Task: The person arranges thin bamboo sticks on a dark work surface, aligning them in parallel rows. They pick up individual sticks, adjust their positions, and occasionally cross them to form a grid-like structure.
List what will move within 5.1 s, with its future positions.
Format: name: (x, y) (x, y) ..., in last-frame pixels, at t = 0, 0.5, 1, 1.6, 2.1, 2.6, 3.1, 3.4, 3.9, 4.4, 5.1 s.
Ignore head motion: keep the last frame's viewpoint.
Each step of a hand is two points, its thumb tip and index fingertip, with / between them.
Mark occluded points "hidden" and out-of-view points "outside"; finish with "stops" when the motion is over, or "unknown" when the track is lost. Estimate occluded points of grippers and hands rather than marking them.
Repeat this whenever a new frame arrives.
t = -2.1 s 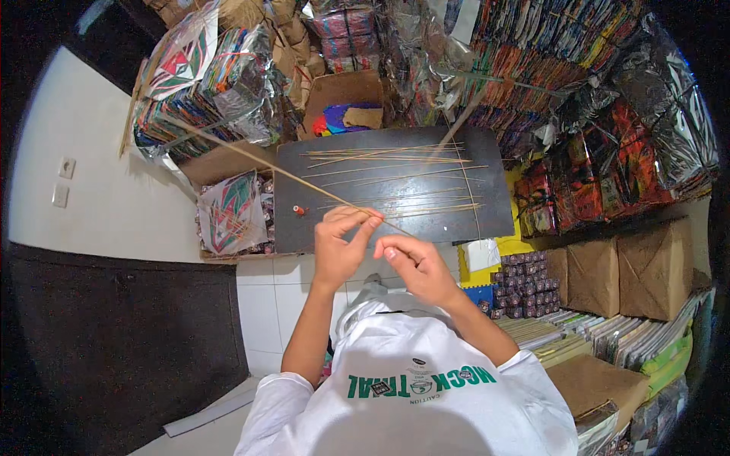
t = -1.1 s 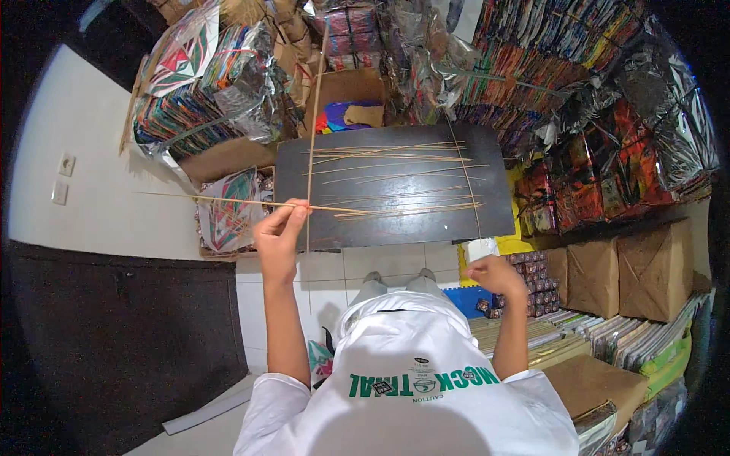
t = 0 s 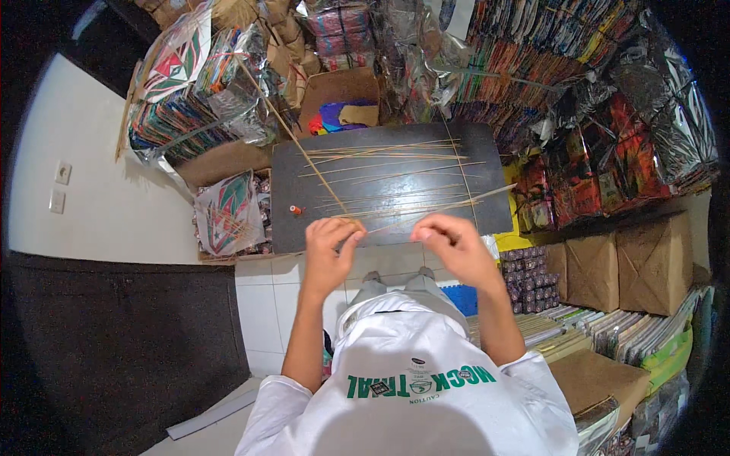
crossed bamboo stick frame: (362, 234) (318, 232) (367, 211) (348, 235) (299, 225) (373, 208) (380, 227) (338, 241) (313, 210) (380, 202) (387, 191)
left hand: (360, 237)/(361, 234) (313, 235)/(317, 237) (359, 215)/(364, 213) (349, 239)/(346, 237) (295, 227)/(300, 226) (363, 212)/(367, 208) (376, 230)/(378, 228) (336, 243)/(335, 244) (306, 214)/(311, 210) (372, 205)/(375, 202) (362, 208)/(353, 188)
right hand: (423, 235)/(416, 238) (480, 263)/(479, 260) (381, 246)/(368, 242) (432, 225)/(423, 230) (489, 263)/(488, 262) (397, 234)/(383, 217) (398, 233)/(390, 238) (470, 218)/(464, 218) (453, 271)/(450, 264) (393, 219)/(384, 200) (389, 194)/(387, 189)

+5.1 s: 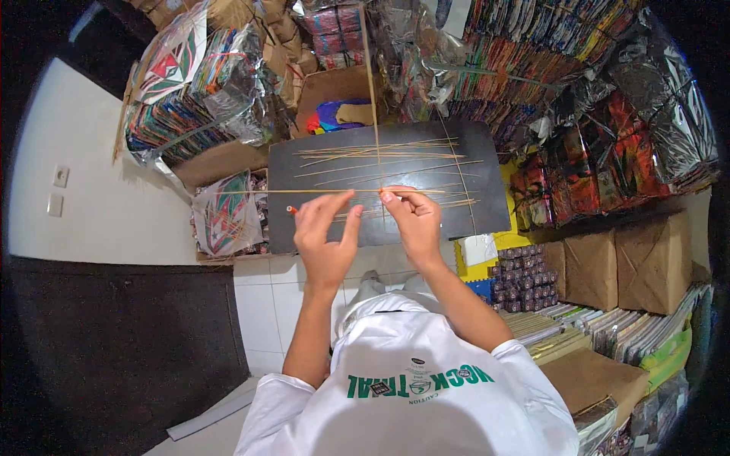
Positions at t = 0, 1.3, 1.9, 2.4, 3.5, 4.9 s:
crossed bamboo stick frame: (381, 192) (283, 210) (286, 206) (286, 207) (279, 205) (286, 202)
left hand: (356, 209)/(347, 190) (279, 213)/(281, 207) (282, 209)/(283, 203) (281, 209)/(284, 203) (274, 209)/(277, 202) (281, 205)/(285, 199)
right hand: (383, 195)/(381, 189) (448, 206)/(443, 206) (458, 223)/(450, 225) (476, 229)/(467, 231) (481, 232)/(472, 233) (483, 204)/(483, 209)

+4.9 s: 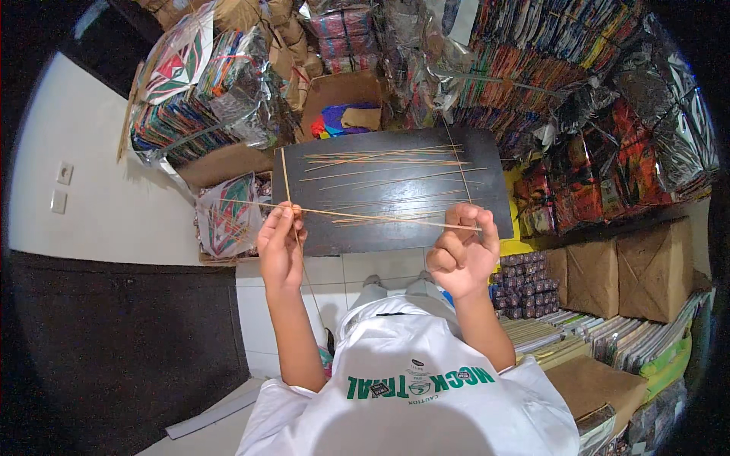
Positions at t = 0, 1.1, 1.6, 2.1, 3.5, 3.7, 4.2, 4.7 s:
crossed bamboo stick frame: (291, 207) (332, 204) (331, 203) (380, 221) (376, 242) (366, 237) (396, 251) (397, 250)
left hand: (287, 210)/(290, 204) (326, 205)/(330, 201) (325, 205)/(330, 200) (373, 223)/(378, 216) (372, 243)/(367, 227) (362, 239)/(357, 224) (392, 250)/(388, 235) (393, 251)/(389, 235)
right hand: (486, 214)/(486, 219) (422, 241)/(424, 236) (462, 263)/(463, 263) (412, 256)/(406, 256) (432, 202)/(431, 195) (441, 203)/(438, 199) (466, 210)/(451, 217) (461, 199)/(449, 200)

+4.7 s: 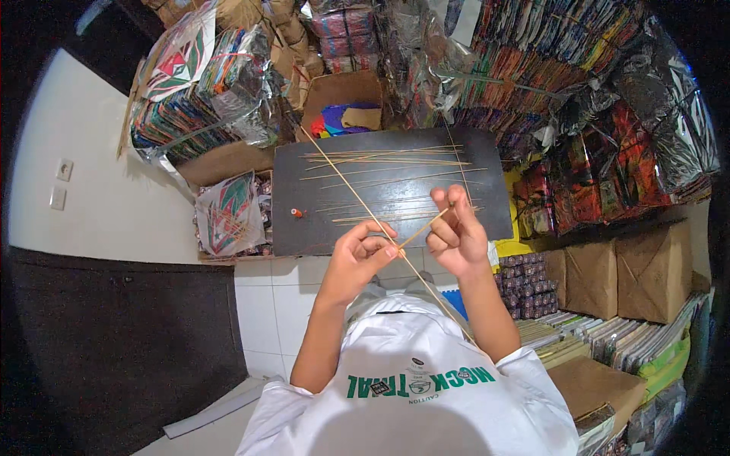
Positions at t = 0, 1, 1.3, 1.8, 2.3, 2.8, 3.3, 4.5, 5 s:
crossed bamboo stick frame: (399, 249) (407, 243) (417, 248) (438, 253) (465, 242) (485, 249) (472, 237) (465, 168) (473, 178)
left hand: (396, 250)/(391, 234) (400, 242)/(398, 224) (415, 247)/(412, 229) (441, 249)/(438, 231) (468, 239)/(464, 226) (494, 249)/(488, 235) (482, 239)/(473, 230) (435, 184)/(436, 173) (391, 191)/(389, 187)
right hand: (463, 198)/(451, 199) (434, 250)/(430, 236) (427, 248)/(423, 242) (443, 248)/(440, 239) (492, 229)/(479, 237) (489, 246)/(494, 251) (478, 236)/(498, 253) (493, 252)/(488, 252) (495, 243)/(493, 243)

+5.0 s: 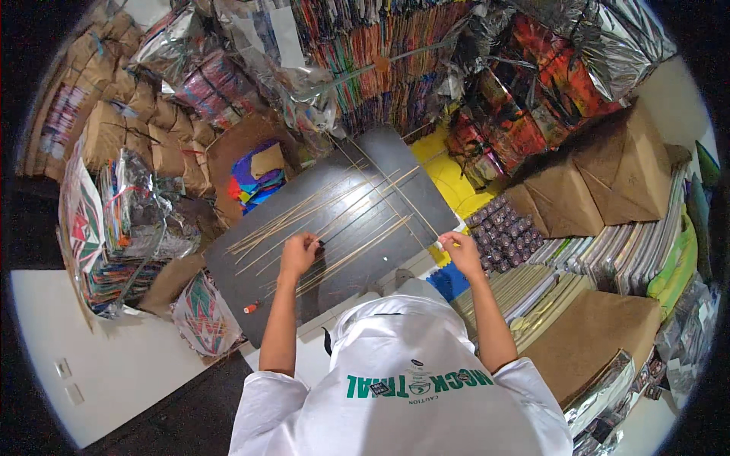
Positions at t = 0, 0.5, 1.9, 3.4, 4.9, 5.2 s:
left hand: (317, 243)/(314, 240) (315, 242)/(312, 240) (401, 253)/(401, 233) (252, 365)/(256, 364) (241, 313)/(248, 317) (257, 317)/(260, 320)
right hand: (443, 240)/(441, 240) (436, 236)/(435, 235) (449, 243)/(430, 235) (441, 197)/(430, 193) (219, 275)/(223, 274) (237, 288)/(231, 287)

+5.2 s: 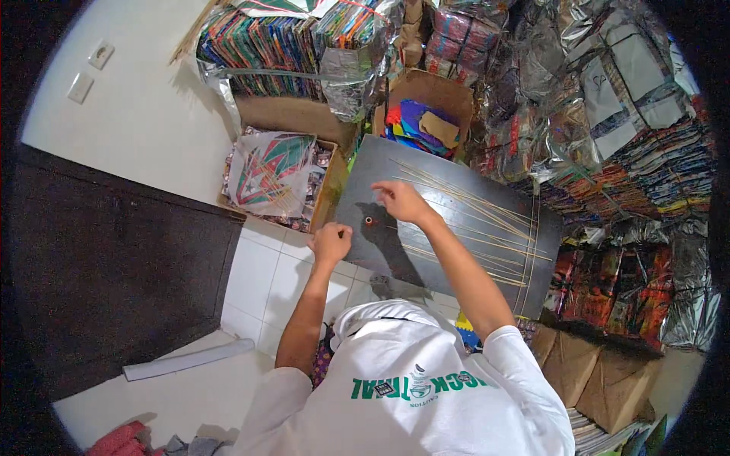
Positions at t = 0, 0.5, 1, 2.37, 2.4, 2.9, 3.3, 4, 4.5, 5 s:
left hand: (350, 229)/(346, 232) (368, 203)/(358, 195) (357, 186)/(352, 185) (446, 249)/(447, 245) (447, 250)/(447, 246) (445, 243)/(445, 240) (444, 239)/(443, 236) (434, 220)/(435, 216) (425, 211)/(423, 209) (419, 210)/(422, 204)
right hand: (384, 196)/(374, 188) (388, 208)/(369, 187) (422, 206)/(411, 194) (490, 280)/(492, 273) (491, 279)/(493, 272) (491, 266)/(492, 260) (488, 263)/(489, 260) (492, 260)/(492, 257) (501, 262)/(505, 251) (495, 261)/(503, 240)

